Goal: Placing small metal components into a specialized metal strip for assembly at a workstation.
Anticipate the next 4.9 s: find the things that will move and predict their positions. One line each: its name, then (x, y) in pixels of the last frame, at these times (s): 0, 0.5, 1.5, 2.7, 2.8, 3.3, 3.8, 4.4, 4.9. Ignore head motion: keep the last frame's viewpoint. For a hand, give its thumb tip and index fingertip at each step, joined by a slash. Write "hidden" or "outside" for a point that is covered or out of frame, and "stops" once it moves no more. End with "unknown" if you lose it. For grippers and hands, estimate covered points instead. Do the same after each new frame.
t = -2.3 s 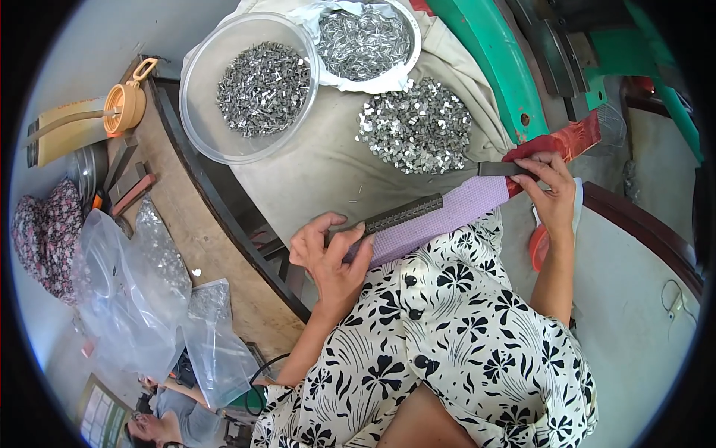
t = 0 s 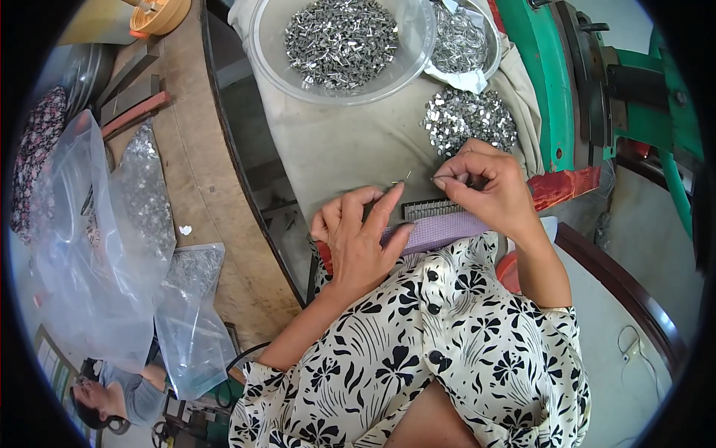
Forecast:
flat dark metal cover bar: hidden hidden (512, 179) (511, 184) (511, 183) (509, 182) (481, 197) (434, 211) (423, 206)
right hand: (442, 185)/(442, 176) (440, 181)/(440, 174) (422, 225)/(420, 212) (511, 199)/(521, 179) (510, 198)/(519, 178) (514, 201)/(523, 184) (493, 211)/(500, 192) (455, 222)/(452, 203) (457, 222)/(464, 199)

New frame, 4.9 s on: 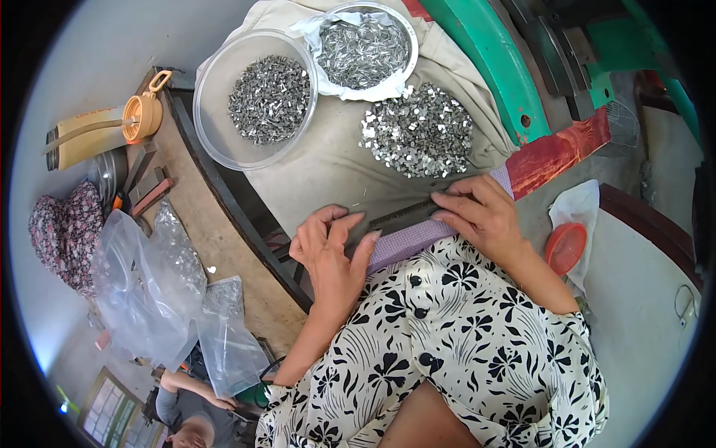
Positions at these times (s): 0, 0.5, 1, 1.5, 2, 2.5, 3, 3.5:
slotted metal jig strip: (387, 223) (404, 219) (560, 111) (577, 113) (557, 80) (547, 65) stops
flat dark metal cover bar: (394, 215) (409, 214) (572, 113) (587, 117) (568, 81) (557, 64) (558, 61) (558, 58)
left hand: (369, 238)/(358, 231) (368, 239)/(369, 219) (530, 90)/(540, 81) (566, 86)/(567, 79) (550, 118)/(574, 95) (534, 104)/(561, 78) unknown
right hand: (441, 221)/(439, 197) (442, 219)/(442, 202) (578, 152)/(595, 140) (582, 151)/(596, 147) (570, 137)/(584, 130) (559, 116)/(574, 102) (567, 61)/(563, 49) (560, 57)/(556, 47)

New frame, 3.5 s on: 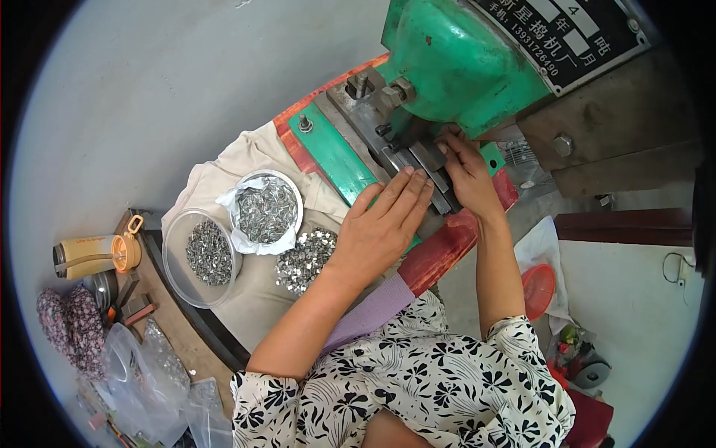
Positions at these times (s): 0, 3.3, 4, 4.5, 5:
slotted metal jig strip: (414, 169) (403, 164) (415, 182) (440, 169) (446, 162)
flat dark metal cover bar: (417, 168) (404, 163) (417, 180) (440, 168) (445, 162)
left hand: (408, 217)/(423, 184) (404, 177)/(363, 118) (417, 213)/(382, 150) (429, 219)/(385, 149) (421, 239)/(395, 185)

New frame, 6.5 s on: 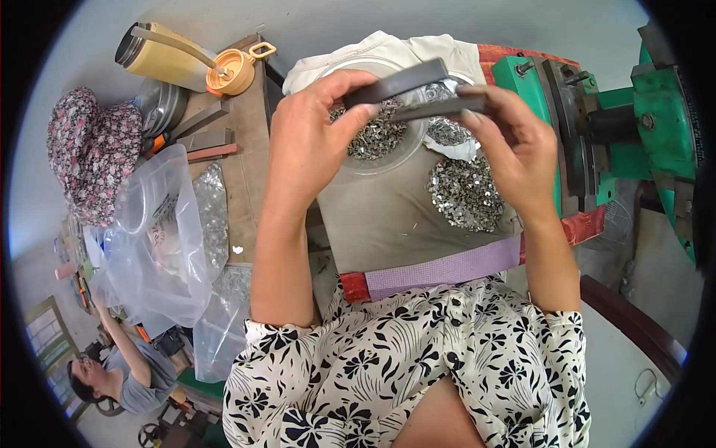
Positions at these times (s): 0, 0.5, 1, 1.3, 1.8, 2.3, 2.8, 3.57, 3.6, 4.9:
slotted metal jig strip: (394, 84) (438, 248) (420, 256) (414, 260) (426, 257) (426, 257) (431, 255) (428, 265) (427, 265) (436, 256)
flat dark metal cover bar: (441, 108) (510, 243) (486, 238) (520, 234) stops
left hand: (370, 111)/(368, 88) (418, 255)/(420, 250) (393, 256)/(389, 248) (399, 246)/(397, 238) (399, 247)/(395, 242) (463, 152)/(463, 145) (420, 268)/(422, 245) (410, 280)/(419, 262) (409, 280)/(418, 263) (409, 245)/(408, 238)
right hand: (463, 120)/(461, 96) (533, 241)/(529, 241) (488, 242)/(492, 235) (424, 234)/(424, 225) (457, 178)/(465, 173) (474, 221)/(473, 213) (456, 215)/(454, 203) (454, 213)/(456, 205) (456, 216)/(457, 206) (443, 240)/(442, 231)

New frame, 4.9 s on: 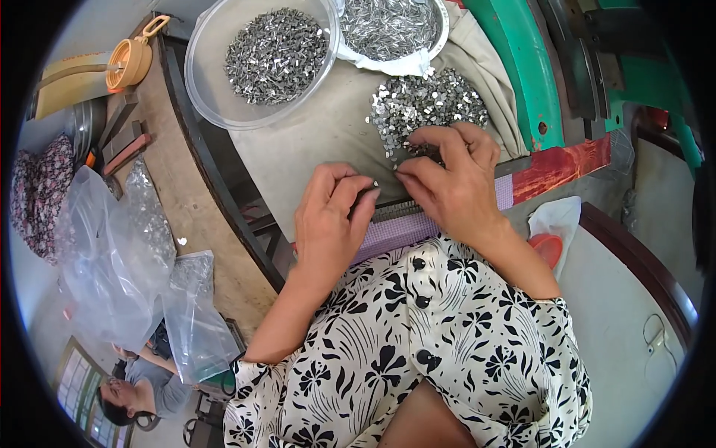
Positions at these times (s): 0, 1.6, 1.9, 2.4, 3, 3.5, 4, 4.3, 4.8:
left hand: (368, 194)/(363, 185) (374, 228)/(370, 213) (384, 224)/(381, 213) (380, 228)/(372, 213) (383, 226)/(378, 213) (389, 225)/(388, 210) (388, 221)/(390, 211) (388, 221)/(389, 213) (389, 227)/(385, 211)
right hand: (410, 181)/(406, 171) (417, 174)/(416, 164) (404, 165)/(406, 155) (409, 172)/(404, 169) (416, 193)/(414, 182) (395, 162)/(397, 153) (410, 180)/(408, 172) (424, 208)/(422, 199) (417, 176)/(414, 169)

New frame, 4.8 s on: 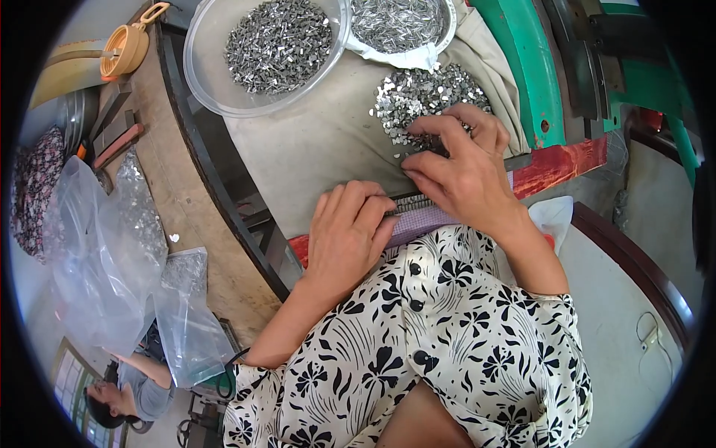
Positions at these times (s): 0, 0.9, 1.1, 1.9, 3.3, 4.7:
left hand: (389, 223)/(385, 207) (408, 215)/(406, 200) (398, 218)/(394, 198) (403, 214)/(402, 203) (388, 162)/(385, 154) (366, 169)/(366, 159)

